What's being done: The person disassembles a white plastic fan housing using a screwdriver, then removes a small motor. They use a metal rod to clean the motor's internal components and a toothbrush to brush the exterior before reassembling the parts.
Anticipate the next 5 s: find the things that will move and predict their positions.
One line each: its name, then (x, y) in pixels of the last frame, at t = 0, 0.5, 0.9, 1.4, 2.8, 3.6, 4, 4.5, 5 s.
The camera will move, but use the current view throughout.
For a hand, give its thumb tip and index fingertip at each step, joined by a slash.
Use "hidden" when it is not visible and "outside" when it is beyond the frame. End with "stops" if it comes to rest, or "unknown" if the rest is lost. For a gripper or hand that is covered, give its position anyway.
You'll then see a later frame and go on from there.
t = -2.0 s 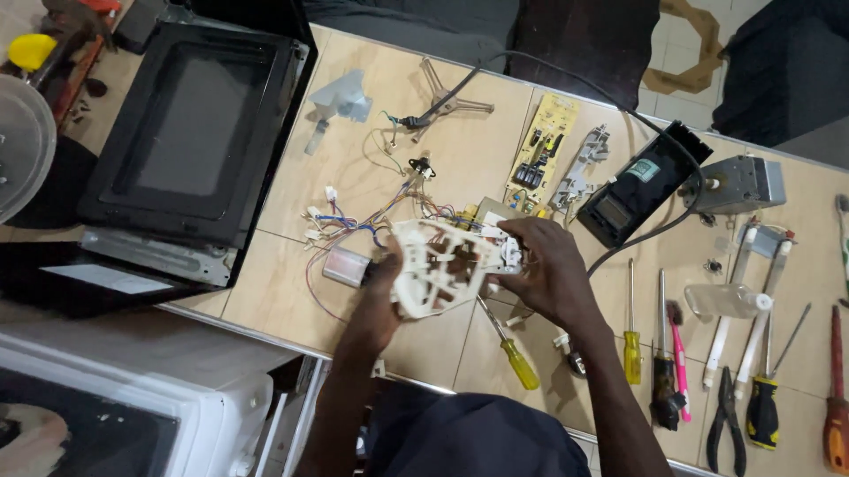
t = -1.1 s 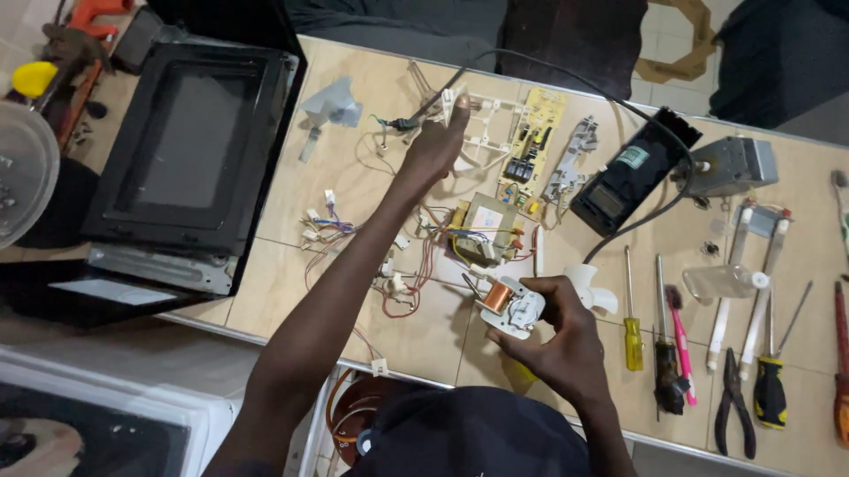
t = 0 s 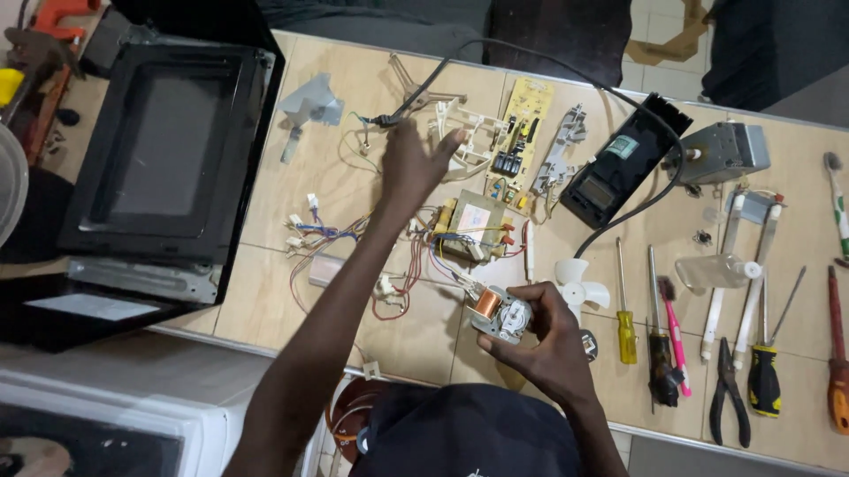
small fan motor with copper coil: (499, 313) (485, 311) (475, 313) (482, 305) (518, 327) (588, 331) (646, 339) (645, 355) (683, 376)
left hand: (464, 132)/(415, 123) (446, 289)/(458, 282) (444, 268)/(464, 277) (448, 262)/(457, 287) (507, 339)/(509, 317) (580, 349)/(593, 303) (609, 311)/(693, 322) (584, 298)/(688, 355) (714, 416)/(690, 346)
right hand: (482, 340)/(508, 299) (484, 338)/(494, 305) (478, 333)/(486, 305) (486, 325)/(498, 307) (502, 377)/(543, 311) (584, 366)/(616, 358) (743, 371)/(783, 363) (708, 362)/(733, 349) (698, 387)/(729, 374)

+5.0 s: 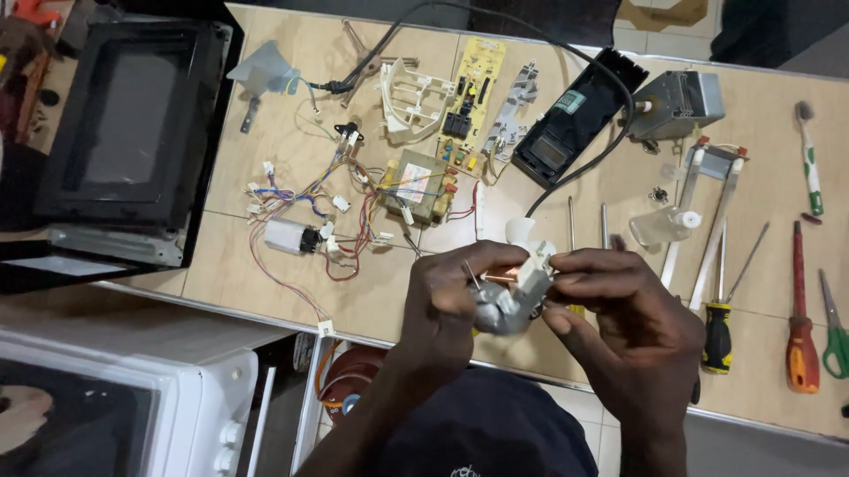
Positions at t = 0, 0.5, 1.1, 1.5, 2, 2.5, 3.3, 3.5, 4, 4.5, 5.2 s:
small fan motor with copper coil: (512, 291) (518, 317) (522, 292) (514, 288) (518, 290) (513, 287) (523, 265) (487, 268) (456, 282) (464, 283) (442, 282)
black-handled screwdriver: (605, 229) (605, 229) (605, 229) (605, 229) (605, 229) (605, 229) (605, 229) (605, 229) (605, 229) (640, 289) (623, 291)
pink toothbrush: (618, 244) (618, 244) (618, 244) (618, 244) (618, 244) (618, 244) (618, 244) (618, 244) (618, 244) (647, 283) (627, 283)
left hand: (461, 300)/(533, 268) (475, 357)/(550, 276) (487, 285)/(515, 202) (514, 295)/(523, 245) (518, 298)/(507, 258) (522, 294)/(521, 264) (516, 277)/(533, 225) (487, 271)/(505, 240) (432, 258)/(477, 261) (477, 299)/(488, 263) (451, 296)/(462, 257)
right hand: (544, 308)/(570, 294) (555, 319)/(579, 295) (549, 317)/(551, 303) (541, 318)/(554, 303) (551, 314)/(560, 301) (546, 308)/(561, 290) (536, 295)/(550, 276) (490, 304)/(498, 283) (619, 298)/(623, 285) (626, 315)/(636, 306) (664, 331)/(652, 311)

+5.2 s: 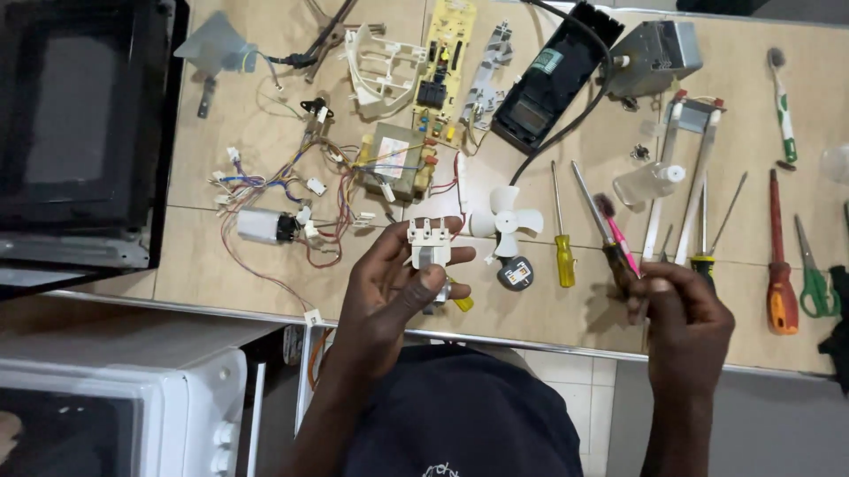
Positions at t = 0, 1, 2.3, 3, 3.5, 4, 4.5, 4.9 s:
small fan motor with copper coil: (430, 254) (394, 260) (378, 260) (397, 268) (436, 256) (467, 258) (460, 266) (447, 260)
thin metal rod: hidden hidden hidden hidden (651, 283) (619, 297) (579, 311) (561, 288)
round black motor with label: (516, 273) (516, 273) (518, 271) (548, 241) (531, 239) stops
white fan blade: (507, 221) (507, 221) (507, 221) (522, 197) (515, 194) stops
black-handled screwdriver: (612, 250) (605, 244) (576, 242) stops
left hand: (441, 267)/(449, 227) (399, 262)/(408, 233) (382, 267)/(390, 235) (401, 280)/(411, 243) (445, 280)/(450, 248) (484, 284)/(484, 225) (484, 285)/(480, 226) (465, 272)/(467, 248)
right hand: (655, 286)/(641, 268) (569, 284)/(576, 258) (507, 287)/(537, 263) (542, 263)/(571, 232) (652, 260)/(605, 282) (565, 257)/(540, 252) (498, 248)/(509, 256) (487, 253)/(482, 255)

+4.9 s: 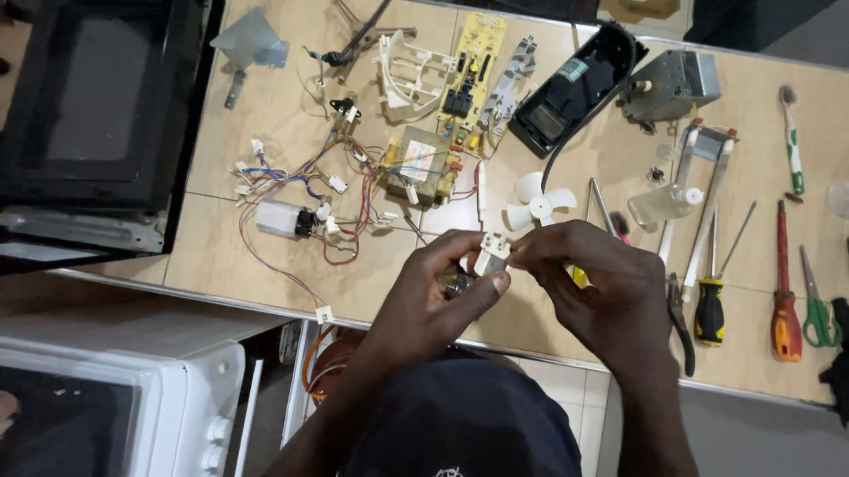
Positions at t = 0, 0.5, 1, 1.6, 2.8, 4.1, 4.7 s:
small fan motor with copper coil: (482, 261) (476, 247) (509, 236) (510, 214) (505, 204) (533, 199) (530, 191)
thin metal rod: (597, 294) (596, 278) (613, 283) (627, 242) (655, 197) (688, 194) (674, 180)
left hand: (503, 272)/(499, 251) (500, 258)/(488, 241) (529, 254)/(522, 199) (530, 229)/(517, 221) (521, 222)/(531, 195) (549, 220)/(566, 173) (551, 207)/(565, 170)
right hand: (523, 256)/(520, 258) (527, 243)/(558, 259) (548, 227)/(575, 246) (558, 216)/(580, 218) (588, 185)/(619, 191) (636, 162)/(666, 186) (637, 147)/(638, 175)

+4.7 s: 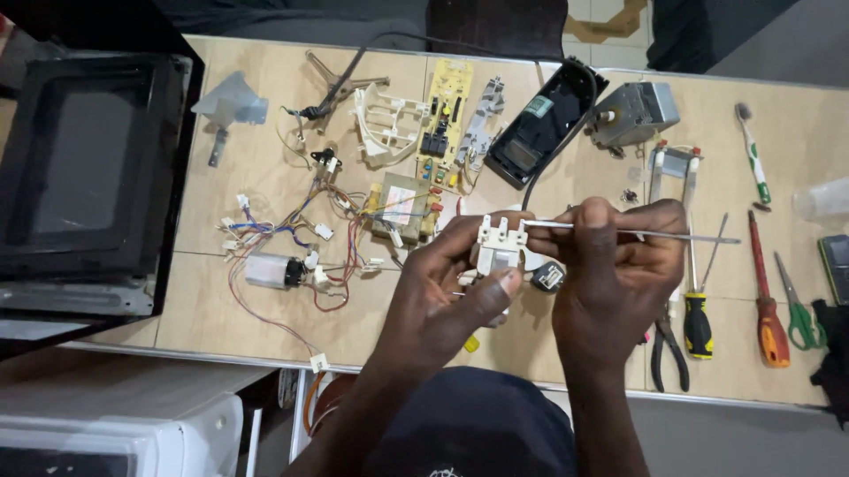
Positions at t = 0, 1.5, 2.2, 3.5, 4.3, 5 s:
small fan motor with copper coil: (499, 253) (509, 257) (507, 257) (523, 263) (523, 263) (515, 260)
thin metal rod: (631, 232) (659, 242) (649, 240) (671, 254) (659, 256) (650, 250)
left hand: (518, 271)/(530, 228) (529, 285)/(534, 221) (524, 283)/(531, 220) (539, 291)/(539, 228) (535, 292)/(545, 222) (526, 286)/(534, 223)
right hand: (593, 205)/(600, 225) (623, 207)/(633, 233) (622, 208)/(623, 235) (589, 230)/(630, 241) (596, 226)/(629, 247) (587, 218)/(612, 251)

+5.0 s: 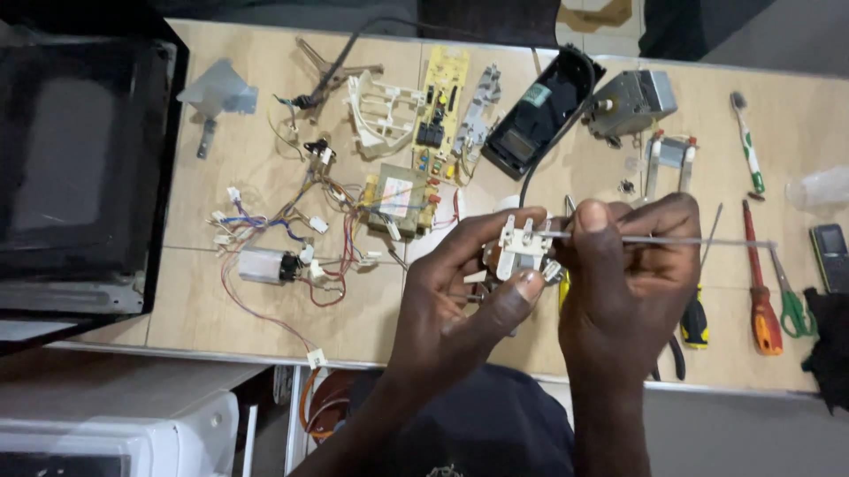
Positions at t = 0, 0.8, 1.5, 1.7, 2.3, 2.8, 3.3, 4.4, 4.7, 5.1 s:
small fan motor with copper coil: (519, 252) (517, 252) (513, 252) (511, 254) (503, 261) (501, 264) (510, 266) (511, 264) (516, 260) (510, 266)
thin metal rod: (655, 240) (643, 225) (640, 224) (642, 226) (645, 216) (642, 222) (667, 235) (668, 246) stops
left hand: (531, 279)/(537, 214) (528, 282)/(535, 217) (524, 276)/(533, 212) (520, 280)/(532, 216) (511, 290)/(531, 234) (511, 290)/(531, 237) (519, 295)/(541, 233) (515, 297)/(536, 235) (523, 287)/(544, 225) (521, 296)/(537, 236)
right hand: (592, 208)/(617, 242) (588, 200)/(610, 231) (585, 194)/(603, 229) (581, 202)/(603, 229) (568, 209)/(598, 223) (577, 210)/(602, 226) (608, 213)/(629, 234) (595, 229)/(618, 234) (598, 232)/(626, 237) (584, 233)/(614, 245)

